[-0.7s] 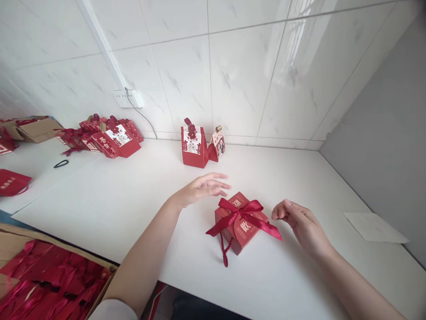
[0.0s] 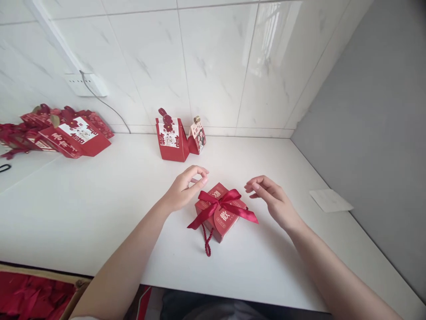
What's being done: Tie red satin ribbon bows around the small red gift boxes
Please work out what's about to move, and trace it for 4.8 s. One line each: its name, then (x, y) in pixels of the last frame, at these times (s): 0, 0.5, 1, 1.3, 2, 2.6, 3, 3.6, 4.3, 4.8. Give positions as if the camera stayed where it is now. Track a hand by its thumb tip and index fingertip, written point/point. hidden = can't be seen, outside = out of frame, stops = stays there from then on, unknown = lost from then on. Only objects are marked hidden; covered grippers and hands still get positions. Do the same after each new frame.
left hand: (208, 179)/(208, 182) (224, 202)/(219, 202) (222, 202)/(219, 202) (219, 205)/(219, 203) (189, 179)/(186, 181) (214, 213)/(214, 197) (217, 193)/(202, 202) (212, 194)/(198, 198) (206, 201)/(194, 209) (203, 198)/(196, 199)
right hand: (253, 183)/(249, 189) (224, 178)/(228, 194) (232, 197)/(241, 200) (237, 196)/(244, 200) (238, 198)/(237, 203) (243, 205)/(235, 202) (236, 195)/(242, 202) (231, 192)/(245, 197) (231, 196)/(243, 202) (231, 200)/(244, 204)

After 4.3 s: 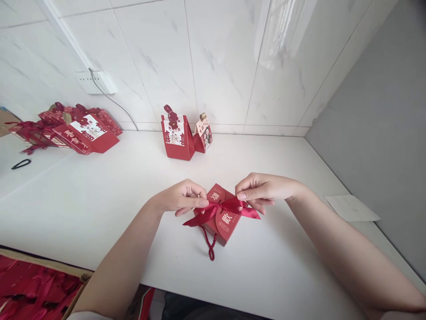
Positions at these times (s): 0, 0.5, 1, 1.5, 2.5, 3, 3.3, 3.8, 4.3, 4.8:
small red gift box with satin bow: (219, 214) (219, 214) (220, 214) (223, 216) (225, 218) (228, 217) (229, 217) (225, 220) stops
left hand: (210, 204)/(197, 211) (207, 200)/(199, 200) (201, 228)/(190, 232) (197, 228)/(193, 232) (225, 206)/(221, 206) (226, 210)/(227, 210) (226, 211)/(227, 211) (209, 184)/(201, 198) (211, 209)/(208, 203) (211, 207)/(198, 214)
right hand: (237, 200)/(250, 207) (237, 204)/(251, 209) (241, 210)/(252, 218) (241, 207)/(250, 214) (242, 205)/(251, 208) (241, 200)/(252, 201) (240, 200)/(252, 201) (240, 189)/(246, 199) (241, 200)/(245, 201) (234, 194)/(231, 193)

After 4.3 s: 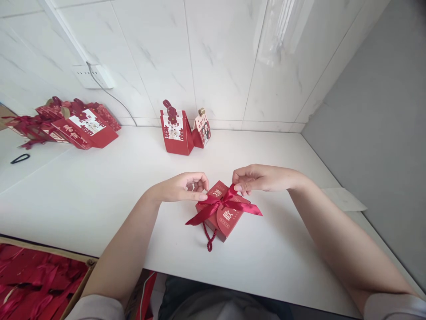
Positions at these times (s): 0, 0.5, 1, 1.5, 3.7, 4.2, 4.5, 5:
small red gift box with satin bow: (221, 210) (221, 209) (210, 185) (201, 184) (207, 170) (207, 170) (208, 176) (217, 159)
left hand: (208, 198)/(205, 194) (208, 196)/(196, 204) (202, 167)/(193, 179) (202, 169)/(183, 172) unknown
right hand: (236, 190)/(240, 191) (229, 183)/(228, 183) (206, 220)/(197, 208) (203, 216)/(197, 216) (233, 157)/(233, 165) (228, 163)/(231, 170) (232, 163)/(223, 157) (230, 162)/(228, 153)

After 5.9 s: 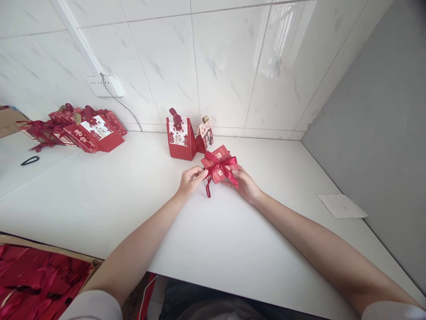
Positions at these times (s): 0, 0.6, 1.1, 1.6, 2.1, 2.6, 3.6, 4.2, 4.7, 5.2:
left hand: (208, 172)/(205, 179) (205, 171)/(205, 177) (200, 168)/(200, 176) (201, 170)/(201, 178) (201, 176)/(201, 181) (198, 165)/(196, 157) (211, 172)/(205, 161) (203, 173)/(204, 160) (208, 176)/(205, 154) unknown
right hand: (232, 170)/(229, 162) (231, 169)/(228, 162) (233, 167)/(227, 163) (233, 168)/(227, 163) (233, 171)/(230, 163) (233, 170)/(228, 163) (228, 175)/(226, 163) (229, 169)/(222, 165) (230, 169)/(222, 166) (230, 167)/(225, 170)

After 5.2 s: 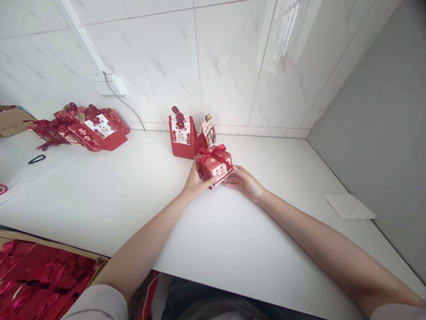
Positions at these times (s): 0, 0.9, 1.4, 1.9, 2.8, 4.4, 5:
right hand: (233, 166)/(228, 169) (228, 182)/(225, 163) (227, 181)/(224, 163) (227, 182)/(224, 163) (230, 181)/(228, 159) (228, 176)/(233, 155) (231, 171)/(234, 162)

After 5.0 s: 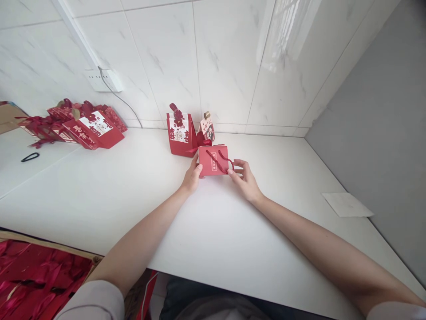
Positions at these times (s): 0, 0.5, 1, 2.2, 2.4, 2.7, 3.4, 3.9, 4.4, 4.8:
small red gift box with satin bow: (213, 161) (223, 169) (221, 168) (220, 161) (213, 161) (207, 162) (214, 167) (214, 166) (215, 162) (211, 161)
right hand: (230, 170)/(233, 161) (221, 187)/(228, 155) (227, 174)/(231, 153) (225, 178)/(236, 154) (222, 186)/(228, 159) (220, 192)/(222, 166) (230, 173)/(234, 156) (231, 174)/(231, 157) (230, 174)/(227, 162) (229, 174)/(224, 167)

